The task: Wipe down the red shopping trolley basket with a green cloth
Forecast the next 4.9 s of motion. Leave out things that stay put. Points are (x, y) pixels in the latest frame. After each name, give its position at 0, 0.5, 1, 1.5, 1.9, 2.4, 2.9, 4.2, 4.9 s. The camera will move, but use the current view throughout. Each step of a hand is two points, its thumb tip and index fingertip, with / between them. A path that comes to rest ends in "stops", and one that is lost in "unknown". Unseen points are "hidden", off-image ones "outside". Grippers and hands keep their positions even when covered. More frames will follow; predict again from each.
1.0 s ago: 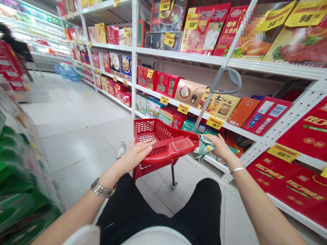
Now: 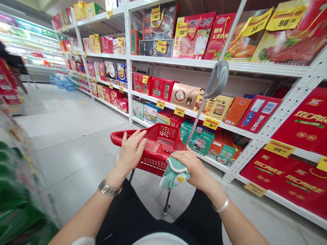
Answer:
red shopping trolley: (158, 147) (165, 148) (177, 157) (170, 157) (165, 157) (166, 156) (166, 153) (166, 155) (165, 151)
green cloth with daisy: (174, 174) (190, 167) (165, 168) (196, 165) (185, 165) (146, 162) (169, 160) (165, 162) (178, 163)
left hand: (128, 140)/(132, 133) (146, 149)/(147, 147) (134, 148)/(135, 145) (121, 145)/(125, 144) (112, 138)/(118, 135) (109, 137)/(117, 135) (115, 136)/(121, 137) (114, 139)/(121, 142) (123, 143)/(124, 138)
right hand: (161, 169)/(155, 160) (181, 166)/(175, 154) (148, 169)/(143, 158) (182, 168)/(179, 162) (168, 168)/(168, 163) (123, 160)/(132, 157) (152, 160)/(155, 160) (146, 162)/(150, 160) (165, 161)/(165, 162)

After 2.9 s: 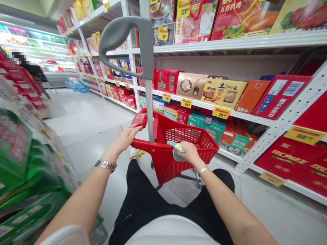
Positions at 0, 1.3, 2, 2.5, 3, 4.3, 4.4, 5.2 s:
red shopping trolley: (174, 144) (174, 145) (172, 142) (169, 141) (168, 146) (161, 143) (162, 143) (171, 143)
green cloth with daisy: (177, 150) (174, 152) (187, 153) (172, 170) (183, 190) (176, 175) (170, 179) (169, 181)
left hand: (123, 130)/(129, 131) (123, 133)/(129, 135) (131, 136)/(132, 131) (155, 144)/(156, 144) (148, 144)/(148, 146) (146, 157)/(145, 151) (141, 155)/(141, 150) (138, 160)/(138, 157)
right hand: (161, 151)/(164, 151) (154, 153)/(159, 151) (174, 152)/(174, 153) (159, 169)/(156, 161) (175, 185)/(164, 179) (167, 172)/(162, 174) (162, 177)/(156, 177) (156, 174)/(147, 173)

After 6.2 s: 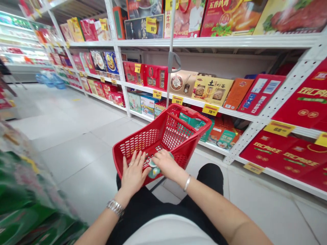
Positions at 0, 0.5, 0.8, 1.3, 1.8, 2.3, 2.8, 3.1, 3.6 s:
red shopping trolley: (161, 144) (159, 148) (159, 146) (154, 146) (160, 150) (163, 144) (160, 138) (158, 135) (160, 133)
green cloth with daisy: (155, 167) (182, 152) (195, 146) (164, 156) (194, 168) (212, 156) (176, 165) (176, 158) (200, 129)
left hand: (134, 167)/(131, 154) (117, 158)/(119, 157) (116, 152)/(119, 151) (137, 144)/(141, 143) (140, 147)/(143, 148) (139, 141)/(144, 144) (151, 144)/(158, 139) (144, 147)/(151, 144) (145, 145)/(151, 143)
right hand: (140, 163)/(139, 163) (169, 147)/(165, 147) (184, 142)/(177, 139) (153, 148)/(151, 150) (186, 157)/(174, 152) (201, 154)/(190, 146) (164, 163)/(153, 154) (163, 156)/(152, 147) (185, 130)/(185, 127)

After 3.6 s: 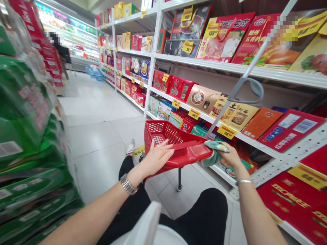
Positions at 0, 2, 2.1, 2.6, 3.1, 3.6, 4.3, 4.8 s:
red shopping trolley: (173, 144) hidden (182, 152) (179, 153) (177, 153) (173, 152) (167, 146) (165, 146)
green cloth with daisy: (215, 152) hidden (196, 180) (199, 175) (203, 174) (199, 174) (183, 175) (191, 183)

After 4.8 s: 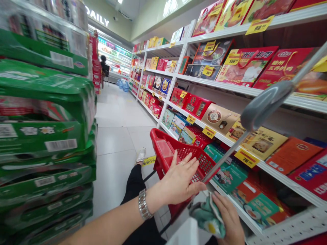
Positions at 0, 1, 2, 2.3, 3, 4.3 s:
red shopping trolley: (181, 165) (181, 166) (193, 186) (184, 185) (181, 185) (177, 184)
green cloth with daisy: (208, 216) (202, 183) (165, 182) (191, 203) (202, 213) (180, 188)
left hand: (192, 189)/(186, 164) (179, 181)/(171, 158) (144, 145)/(147, 140) (141, 140)/(146, 138) (166, 154)/(166, 145) (158, 150)/(154, 145)
right hand: (198, 214)/(197, 197) (187, 179)/(183, 174) (155, 175)/(153, 163) (182, 191)/(178, 188) (193, 203)/(187, 188) (162, 182)/(164, 172)

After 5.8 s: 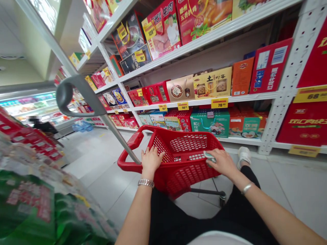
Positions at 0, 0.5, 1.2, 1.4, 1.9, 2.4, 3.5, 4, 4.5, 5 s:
red shopping trolley: (179, 161) (179, 159) (179, 158) (181, 158) (182, 155) (177, 157) (177, 150) stops
green cloth with daisy: (209, 158) (201, 160) (202, 162) (217, 158) (208, 174) hidden (197, 174) (188, 184) (208, 170) (187, 180)
left hand: (147, 152)/(143, 150) (149, 153)/(144, 148) (148, 152)/(143, 147) (150, 150)/(145, 146) (145, 146)/(143, 144) (169, 168)/(166, 159) (164, 158)/(163, 154) (166, 159)/(166, 155) (167, 160)/(167, 157) (156, 158)/(156, 154)
right hand: (193, 160)/(190, 154) (183, 165)/(180, 157) (186, 164)/(183, 156) (200, 158)/(197, 153) (192, 177)/(189, 169) unknown

